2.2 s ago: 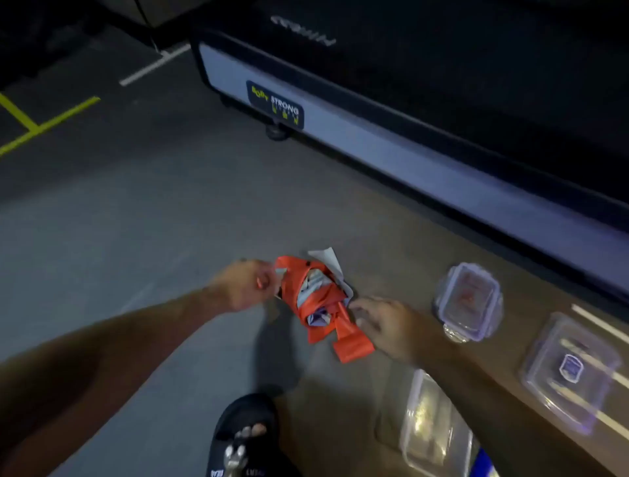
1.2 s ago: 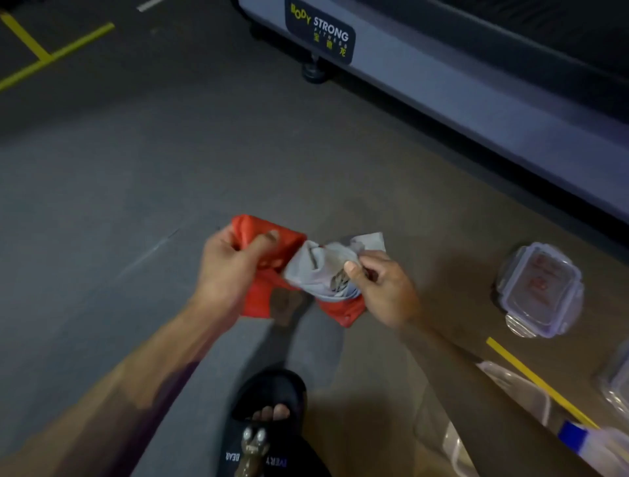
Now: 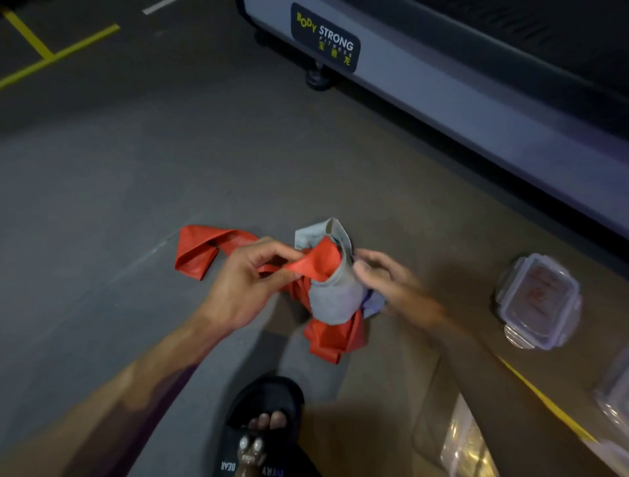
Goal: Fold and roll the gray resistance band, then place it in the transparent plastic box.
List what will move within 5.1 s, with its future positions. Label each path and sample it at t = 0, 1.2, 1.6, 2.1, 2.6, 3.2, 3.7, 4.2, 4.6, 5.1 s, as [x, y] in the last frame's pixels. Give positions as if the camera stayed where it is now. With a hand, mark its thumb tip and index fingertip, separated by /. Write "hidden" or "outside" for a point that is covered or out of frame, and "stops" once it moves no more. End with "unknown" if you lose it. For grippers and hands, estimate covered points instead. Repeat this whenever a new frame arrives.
gray resistance band: [334, 285] [350, 277] [370, 259] [375, 289] [372, 310] [465, 226] [519, 211] [441, 224] [390, 247] [378, 228]
red resistance band: [305, 275] [260, 274] [229, 273] [248, 279] [241, 270] [288, 268] [258, 267] [186, 282] [187, 295] [187, 295]
left hand: [302, 273]/[304, 264] [284, 321]/[284, 273] [200, 262]/[202, 272] [266, 286]/[239, 257] [252, 276]/[265, 249] [346, 331]/[358, 272] [276, 305]/[291, 273] [249, 290]/[245, 267] [343, 273]/[354, 265] [321, 265]/[332, 258]
right hand: [355, 266]/[350, 260] [331, 319]/[349, 288] [416, 223]/[410, 216] [384, 276]/[400, 247] [382, 329]/[384, 309] [575, 249]/[520, 249] outside [480, 218]/[447, 195] [417, 244]/[392, 249] [389, 252]/[412, 199]

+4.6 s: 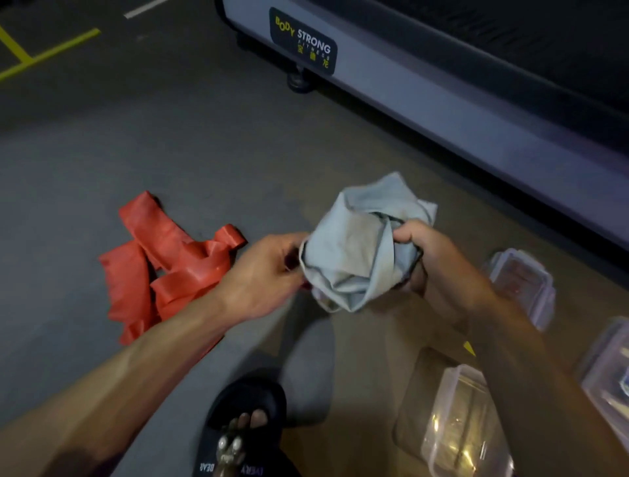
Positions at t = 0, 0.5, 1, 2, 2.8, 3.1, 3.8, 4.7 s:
gray resistance band: [362, 241] [349, 223] [320, 231] [323, 258] [302, 275] [307, 281] hidden hidden
left hand: [318, 268]/[327, 260] [297, 261]/[308, 254] [266, 206]/[274, 196] [285, 191]/[294, 152] [324, 425]/[312, 390] [354, 314]/[333, 323] unknown
right hand: [386, 237]/[366, 244] [360, 246]/[381, 194] [340, 279]/[362, 219] [433, 190]/[399, 206] [326, 259]/[344, 245] [391, 251]/[380, 248] unknown

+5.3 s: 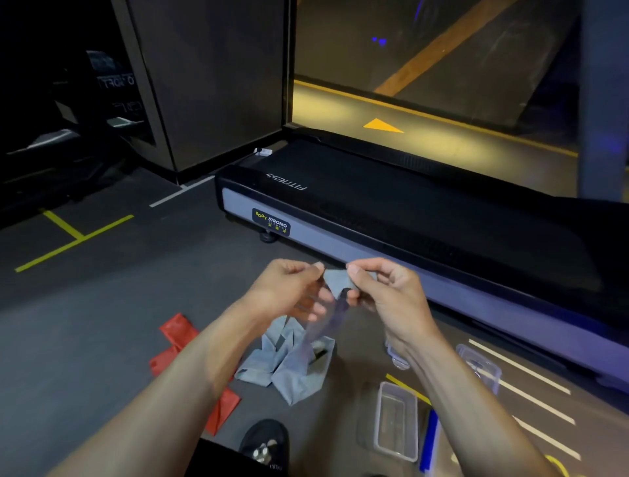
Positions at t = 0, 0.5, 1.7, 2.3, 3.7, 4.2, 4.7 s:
gray resistance band: [310, 339] [323, 335] [317, 338] [328, 313] [329, 281] [329, 291] [332, 289]
left hand: [323, 269]/[326, 288] [344, 275]/[345, 271] [352, 277]/[348, 273] [315, 222]/[313, 234] [315, 233]/[322, 244] [323, 236]/[321, 241] [309, 229]/[306, 238]
right hand: [350, 270]/[348, 270] [359, 262]/[350, 291] [356, 278]/[357, 283] [372, 261]/[372, 272] [355, 254]/[336, 257] [351, 291]/[351, 301] [372, 280]/[360, 286]

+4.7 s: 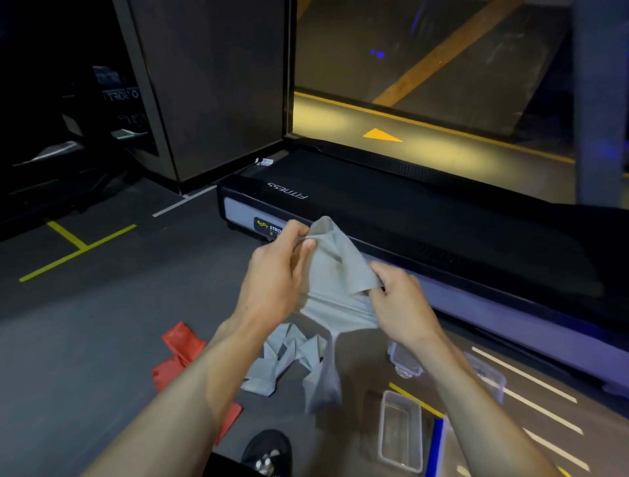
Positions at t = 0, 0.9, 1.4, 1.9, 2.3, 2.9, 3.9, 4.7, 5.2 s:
gray resistance band: [334, 295] [359, 312] [367, 323] [367, 326] [364, 330] [362, 327] [359, 335] [368, 337] [371, 338]
left hand: [311, 237]/[308, 245] [323, 251]/[323, 268] [360, 276]/[363, 284] [358, 266]/[357, 265] [371, 266]/[373, 264] [362, 265]/[361, 264] [362, 281]/[364, 278] [366, 280]/[367, 265] [365, 277]/[372, 269]
right hand: [373, 287]/[362, 293] [383, 250]/[375, 251] [390, 248]/[388, 262] [372, 255]/[351, 261] [386, 254]/[375, 252] [374, 253]/[355, 255] [369, 277]/[369, 264] [377, 271]/[386, 269] [377, 268]/[387, 269]

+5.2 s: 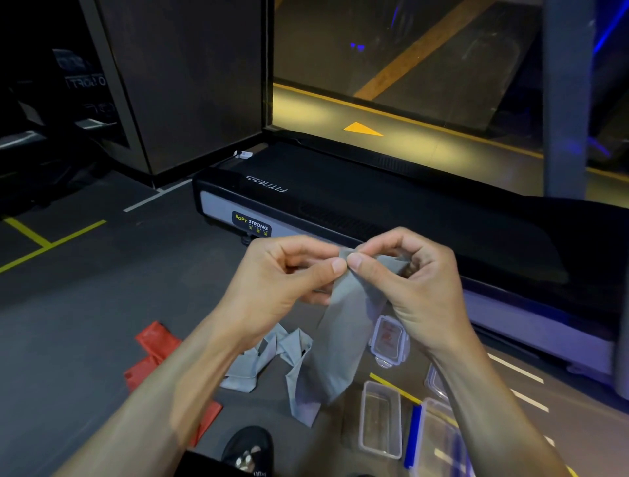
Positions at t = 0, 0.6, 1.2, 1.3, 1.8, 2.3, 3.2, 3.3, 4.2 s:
gray resistance band: [344, 329] [346, 330] [349, 330] [349, 330] [349, 329] [328, 309] [328, 311] [328, 311] [320, 329]
left hand: [338, 268]/[345, 259] [342, 265]/[347, 264] [342, 264]/[347, 262] [344, 263]/[347, 260] [343, 266]/[345, 265] [319, 238]/[316, 246] [316, 234]/[321, 234] [321, 236]/[324, 238] [344, 260]/[353, 266]
right hand: [350, 259]/[361, 259] [351, 255]/[361, 257] [353, 256]/[361, 253] [353, 256]/[361, 253] [352, 257]/[360, 254] [360, 250]/[367, 237] [363, 244]/[367, 244] [360, 245]/[368, 245] [360, 261]/[344, 243]

